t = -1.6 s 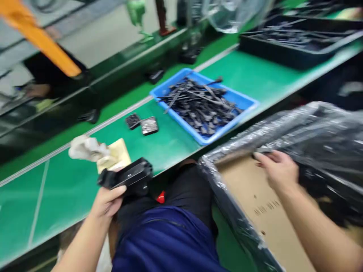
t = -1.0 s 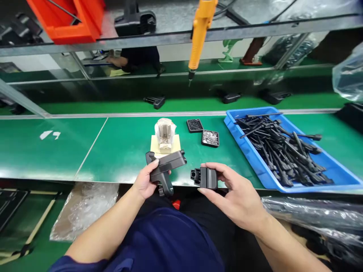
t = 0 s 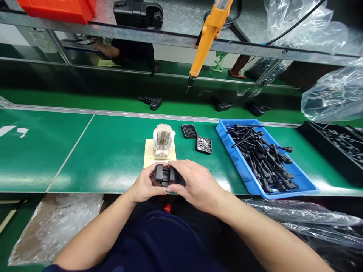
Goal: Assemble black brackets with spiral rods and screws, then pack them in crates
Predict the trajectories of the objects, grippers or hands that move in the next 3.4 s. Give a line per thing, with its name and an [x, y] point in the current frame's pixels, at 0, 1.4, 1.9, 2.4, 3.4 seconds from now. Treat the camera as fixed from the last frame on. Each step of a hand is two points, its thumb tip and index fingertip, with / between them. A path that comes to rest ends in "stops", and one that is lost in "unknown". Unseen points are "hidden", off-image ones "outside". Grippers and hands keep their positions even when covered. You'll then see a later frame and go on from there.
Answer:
black bracket body: [159, 175] [148, 169] [154, 166] [152, 167] [154, 171]
black spiral rod with knob: hidden hidden [204, 158] [194, 167] [180, 167]
left hand: [169, 192]/[168, 167] [143, 163]/[139, 152] [150, 170]/[147, 158] [146, 170]/[144, 157] [146, 166]/[147, 157]
right hand: [168, 186]/[164, 166] [246, 143]/[239, 142] [202, 167]/[198, 168] [204, 167]/[201, 170] [189, 164]/[189, 155]

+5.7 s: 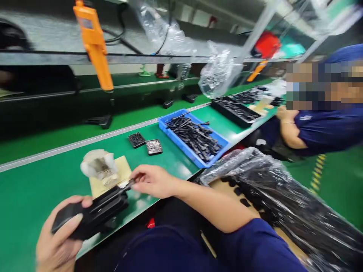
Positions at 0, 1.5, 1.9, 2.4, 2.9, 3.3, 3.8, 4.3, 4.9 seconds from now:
black bracket body: [91, 215] [95, 218] [95, 222] [87, 223] [89, 212] [96, 198] [91, 172] [95, 171] [101, 173]
black spiral rod with knob: [122, 190] [119, 195] [119, 197] [105, 188] hidden hidden hidden hidden hidden
left hand: [79, 212]/[78, 199] [82, 215]/[81, 208] [78, 211]/[78, 210] [62, 205]/[67, 209] [61, 192]/[68, 199] [89, 178]/[83, 174] [99, 144]/[102, 151] [95, 140]/[101, 146] [97, 142]/[102, 150]
right hand: [129, 192]/[130, 181] [128, 190]/[127, 182] [128, 194]/[125, 189] [123, 196]/[125, 186] [94, 243]/[96, 219] [96, 218]/[101, 213] [94, 169]/[87, 188] [153, 150]/[153, 148] [154, 144]/[152, 144]

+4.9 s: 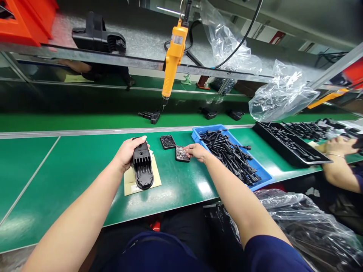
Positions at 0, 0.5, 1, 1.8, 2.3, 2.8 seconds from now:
small silver washer: hidden hidden [171, 145] [154, 146] [141, 147] [141, 147]
left hand: [147, 136]/[147, 143] [147, 136]/[147, 143] [147, 135]/[146, 142] [141, 132]/[146, 142] stops
right hand: [185, 151]/[183, 150] [182, 150]/[186, 152] [170, 145]/[171, 144] [143, 145]/[138, 146] [167, 144]/[166, 142] [169, 142]/[169, 141]

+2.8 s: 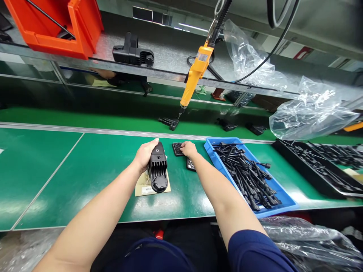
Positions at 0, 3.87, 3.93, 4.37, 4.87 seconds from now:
orange electric screwdriver: [196, 76] [186, 64] [185, 63] [183, 68] [174, 78]
right hand: [181, 149]/[180, 148] [152, 100]/[161, 97] [150, 101]/[159, 98] [147, 102]/[156, 99] [154, 96]/[161, 92]

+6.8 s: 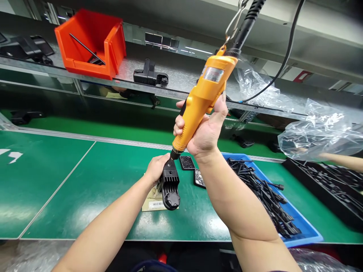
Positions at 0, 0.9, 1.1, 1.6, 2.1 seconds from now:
orange electric screwdriver: [203, 100] [196, 92] [196, 93] [197, 95] [242, 83]
right hand: [227, 88]/[187, 100] [164, 120]/[170, 117] [164, 122]/[171, 119] [166, 122]/[171, 117] [206, 94]/[211, 91]

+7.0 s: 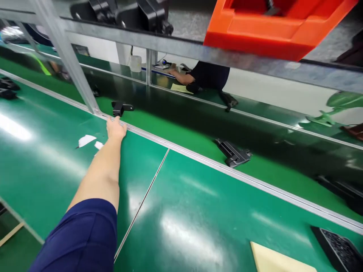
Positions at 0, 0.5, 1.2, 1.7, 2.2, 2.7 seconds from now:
black bracket body: [120, 109] [123, 106] [227, 251] hidden hidden hidden
left hand: [127, 123]/[120, 116] [123, 111]/[115, 110] [197, 260]/[205, 204] unknown

